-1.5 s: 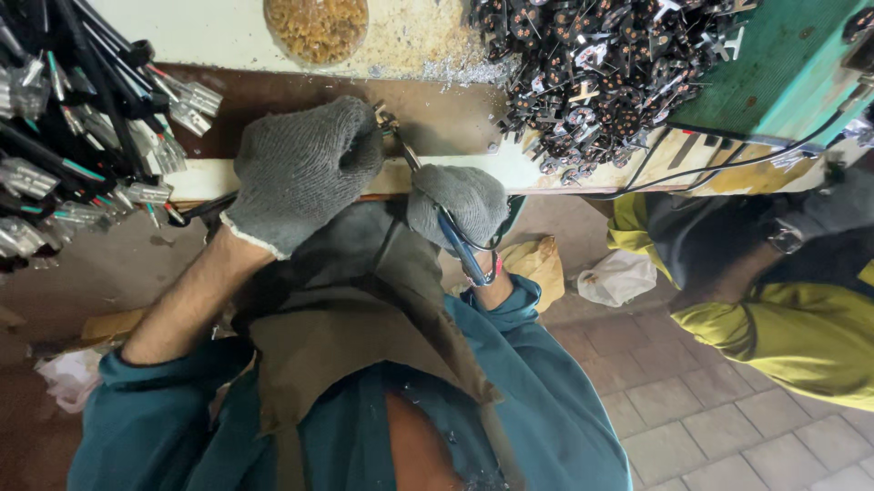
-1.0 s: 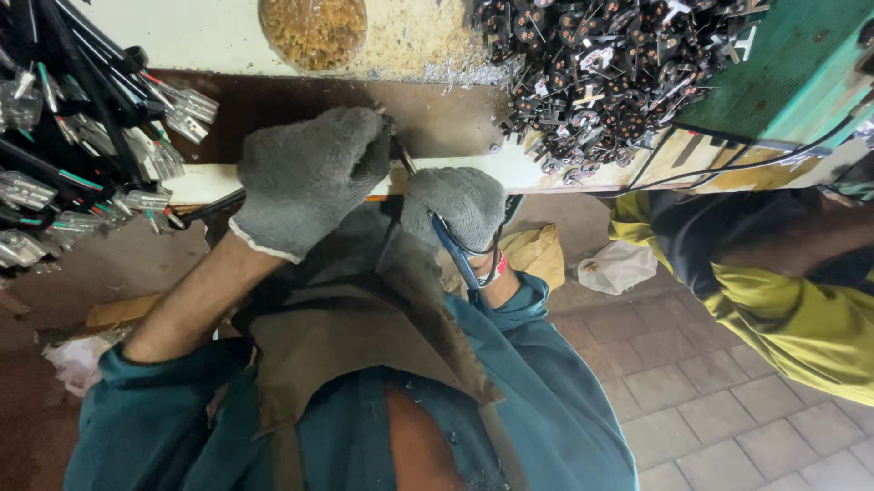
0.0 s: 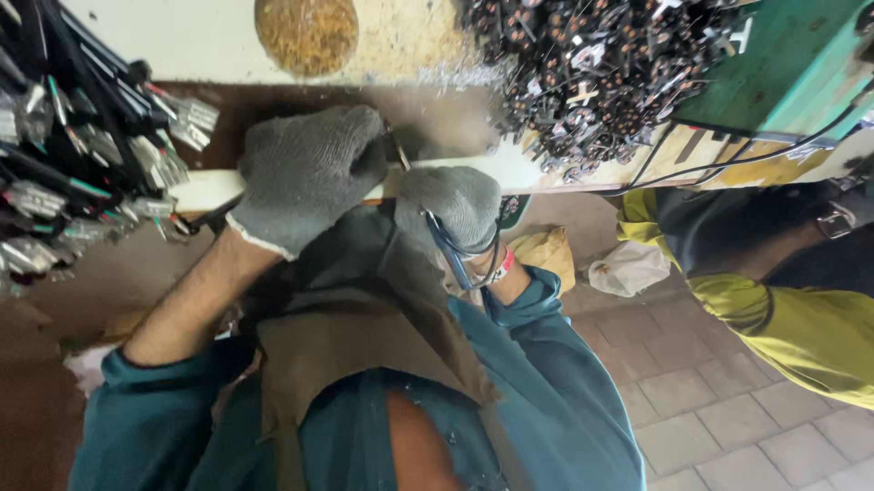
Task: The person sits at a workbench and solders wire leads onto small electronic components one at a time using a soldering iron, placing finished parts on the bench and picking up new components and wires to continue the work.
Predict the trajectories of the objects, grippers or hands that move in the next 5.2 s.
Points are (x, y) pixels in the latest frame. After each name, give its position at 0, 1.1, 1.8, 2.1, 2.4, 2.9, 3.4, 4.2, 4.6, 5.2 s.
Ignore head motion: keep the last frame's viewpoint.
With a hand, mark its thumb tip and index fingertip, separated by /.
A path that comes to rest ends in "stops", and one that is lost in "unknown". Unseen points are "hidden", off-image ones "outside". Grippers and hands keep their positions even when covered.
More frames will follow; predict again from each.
blue-handled soldering iron: (429, 215) (434, 211) (503, 258) (504, 235) (481, 233) (413, 205) (431, 200) (456, 174) (455, 192) (457, 197)
black cable with red and green leads: (218, 213) (220, 207) (212, 208) (209, 209) (205, 209) (207, 210) (331, 157) (330, 153) (344, 159) (232, 71)
small round black component with metal tab: (382, 123) (389, 128) (342, 138) (358, 136) (363, 134) (355, 133) (345, 131) (348, 110) (352, 117) hidden
left hand: (379, 157)/(370, 142) (382, 145)/(372, 131) (344, 148)/(334, 149) (355, 149)/(348, 146) (357, 149)/(347, 147) (369, 166)/(350, 146) (340, 150)/(334, 145) (364, 162)/(355, 147) (366, 147)/(364, 147) (244, 65)/(244, 53)
right hand: (409, 196)/(402, 185) (408, 188)/(411, 181) (486, 181)/(489, 164) (459, 181)/(461, 165) (458, 178)/(458, 162) (395, 190)/(387, 174) (375, 184)/(398, 155) (393, 163)/(444, 126) (403, 159)/(450, 158) (410, 157)/(439, 146)

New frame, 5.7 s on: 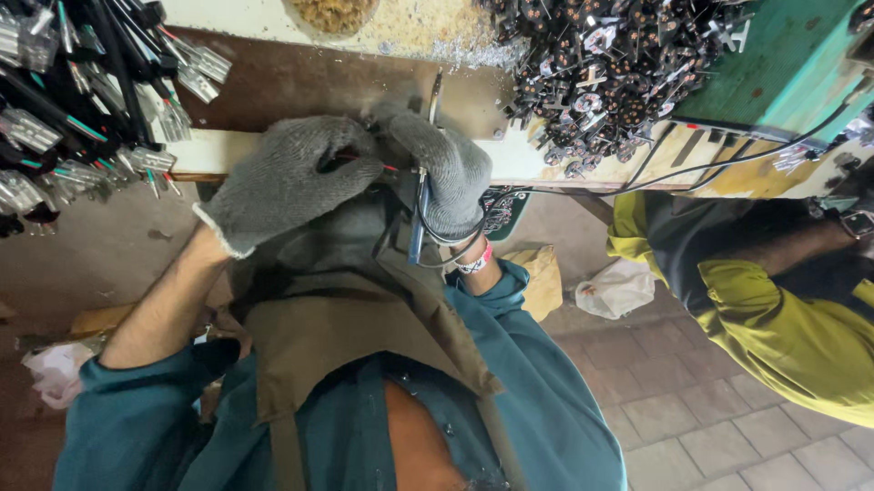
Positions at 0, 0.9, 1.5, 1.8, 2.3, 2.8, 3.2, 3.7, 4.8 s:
blue-handled soldering iron: (423, 175) (425, 170) (430, 159) (433, 157) (434, 156) (457, 202) (438, 201) (420, 210) (435, 204)
black cable with red and green leads: (341, 158) (209, 178) (202, 172) (192, 177) (207, 168) (207, 170) stops
left hand: (374, 173)/(370, 157) (368, 128)/(354, 117) (358, 125)/(351, 108) (358, 126)/(352, 103) (368, 128)/(357, 98) (360, 116)/(353, 108) (361, 118)/(355, 107) (372, 123)/(357, 114) (375, 139)/(363, 116)
right hand: (401, 152)/(400, 125) (375, 142)/(398, 115) (381, 140)/(409, 108) (379, 135)/(408, 103) (382, 139)/(406, 102) (420, 168)/(427, 144) (412, 179)/(419, 164) (396, 192)/(398, 176) (405, 183)/(411, 169)

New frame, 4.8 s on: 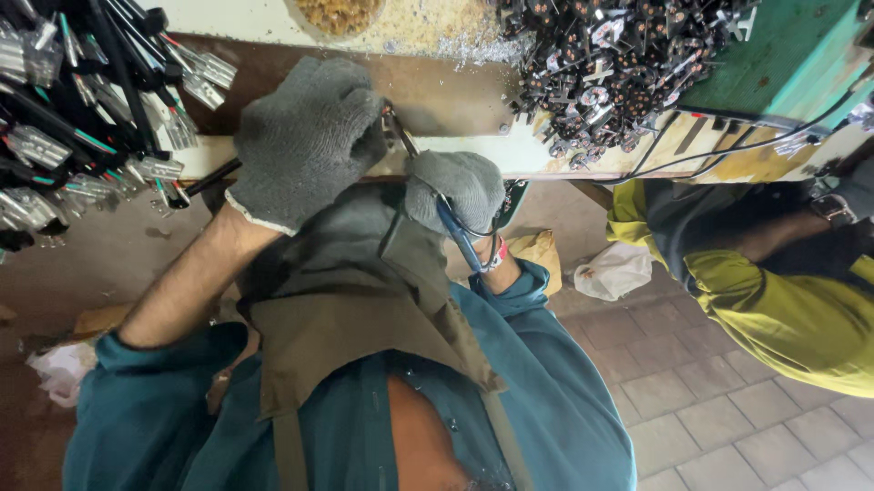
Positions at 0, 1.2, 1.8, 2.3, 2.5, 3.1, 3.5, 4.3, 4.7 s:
blue-handled soldering iron: (440, 199) (530, 170) (423, 34) (471, 161) (478, 141) (458, 154) (523, 172) (431, 154) (470, 152)
black cable with red and green leads: (217, 173) (216, 174) (217, 170) (217, 168) (219, 168) (219, 171) (220, 169) (226, 173) (308, 116)
left hand: (378, 135)/(366, 112) (372, 131)/(364, 118) (373, 117)/(374, 101) (371, 120)/(370, 105) (368, 116)/(370, 105) (376, 126)/(373, 111) (369, 121)/(369, 110) (394, 143)/(380, 115) (311, 143)/(299, 109)
right hand: (408, 178)/(415, 165) (479, 148)/(497, 124) (423, 17)/outside (425, 115)/(468, 89) (433, 110)/(470, 83) (428, 122)/(430, 92) (461, 137)/(480, 109) (409, 115)/(434, 104) (417, 106)/(459, 100)

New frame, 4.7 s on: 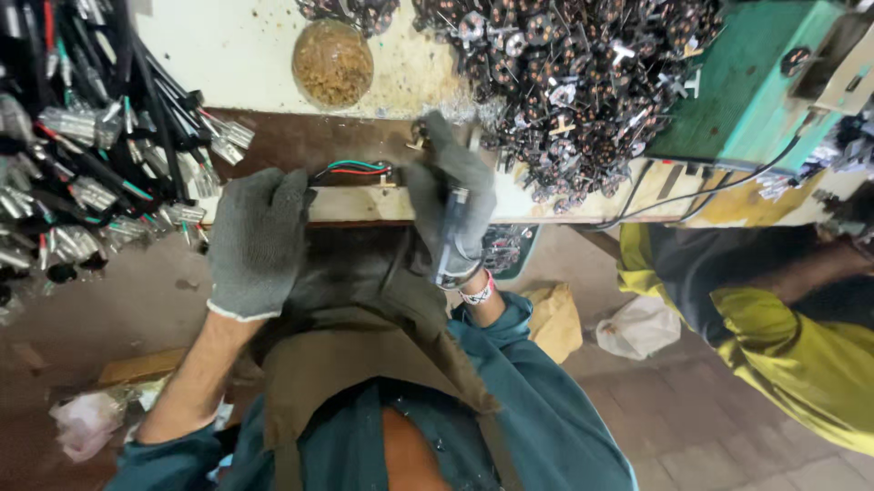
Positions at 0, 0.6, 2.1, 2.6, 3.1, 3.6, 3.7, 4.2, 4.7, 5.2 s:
blue-handled soldering iron: (459, 202) (481, 198) (457, 214) (463, 211) (459, 223) (472, 225) (471, 222) (458, 203) (436, 208) (447, 246)
small round black component with metal tab: (419, 134) (419, 134) (419, 134) (419, 134) (419, 134) (419, 134) (419, 134) (419, 134) (389, 158) (391, 153)
black cable with red and green leads: hidden hidden (377, 214) (372, 217) (385, 254) (387, 237) (386, 238) (271, 108) (330, 175) (237, 238)
right hand: (412, 165)/(447, 158) (450, 172)/(486, 154) (431, 194)/(448, 175) (404, 214)/(434, 190) (395, 236)/(442, 194) (411, 218)/(463, 193) (413, 216)/(464, 194) (417, 168)/(449, 159) (396, 174)/(420, 164) (436, 219)/(432, 208)

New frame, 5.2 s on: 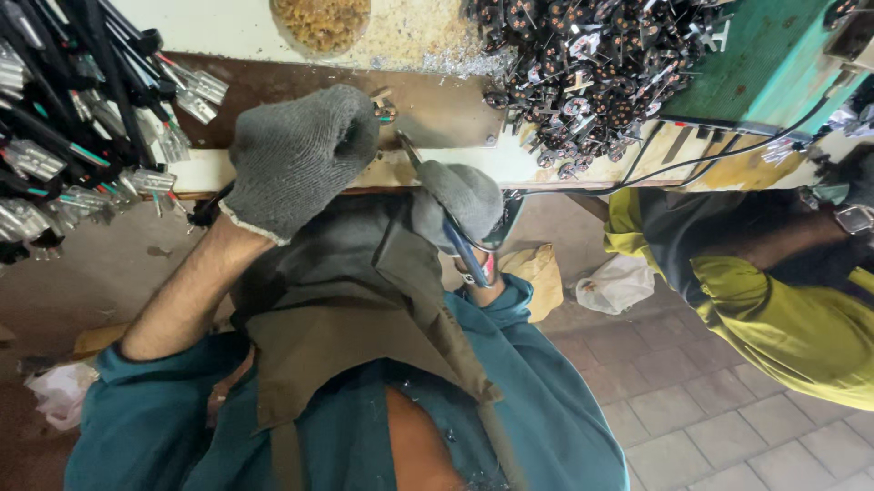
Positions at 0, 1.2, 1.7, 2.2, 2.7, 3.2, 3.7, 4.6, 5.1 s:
blue-handled soldering iron: (444, 211) (434, 199) (425, 211) (429, 205) (429, 218) (458, 202) (467, 131) (419, 158) (431, 184)
small round black component with metal tab: (384, 108) (388, 109) (382, 115) (381, 111) (381, 122) (382, 119) (360, 109) stops
black cable with red and green leads: (213, 205) (221, 193) (221, 196) (218, 197) (221, 199) (218, 199) (204, 207) (215, 201) (345, 134)
left hand: (367, 125)/(361, 122) (383, 139)/(375, 123) (378, 152)/(371, 134) (376, 140)/(370, 130) (379, 155)/(366, 139) (372, 145)/(365, 133) (350, 126)/(351, 116) (390, 140)/(360, 130) (345, 134)/(352, 131)
right hand: (432, 183)/(428, 170) (413, 168)/(420, 151) (400, 191)/(407, 173) (407, 176)/(408, 168) (409, 197)/(414, 182) (412, 183)/(442, 145) (430, 105)/(449, 50) (393, 126)/(412, 109) (379, 166)/(408, 140)

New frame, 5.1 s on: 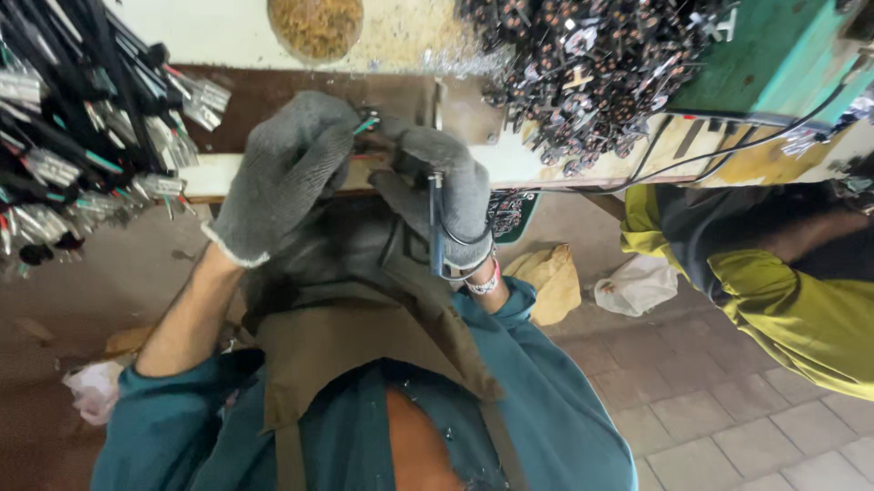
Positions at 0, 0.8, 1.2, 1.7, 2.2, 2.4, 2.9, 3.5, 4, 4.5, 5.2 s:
blue-handled soldering iron: (436, 184) (452, 165) (446, 166) (461, 168) (464, 163) (455, 162) (457, 162) (466, 174) (431, 169) stops
small round black component with metal tab: (367, 116) (367, 94) (363, 92) (365, 89) (358, 84) (370, 88) (375, 90) (379, 113) (382, 130) (376, 120) (384, 113)
black cable with red and green leads: (348, 136) (345, 151) (342, 149) (343, 148) (333, 149) (341, 152) (346, 149) (246, 31) (341, 165) (360, 135) (220, 211)
left hand: (348, 136)/(355, 133) (365, 158)/(358, 160) (362, 157)/(353, 157) (362, 157)/(352, 144) (363, 145)/(353, 141) (372, 154)/(365, 148) (373, 148)/(364, 145) (253, 32)/(255, 31) (360, 171)/(355, 156) (358, 144)/(353, 123) (370, 135)/(359, 127)
right hand: (384, 167)/(412, 141) (389, 163)/(446, 121) (387, 159)/(435, 124) (406, 160)/(454, 124) (412, 150)/(447, 114) (394, 159)/(439, 113) (404, 152)/(456, 122) (422, 148)/(456, 134) (385, 151)/(408, 126) stops

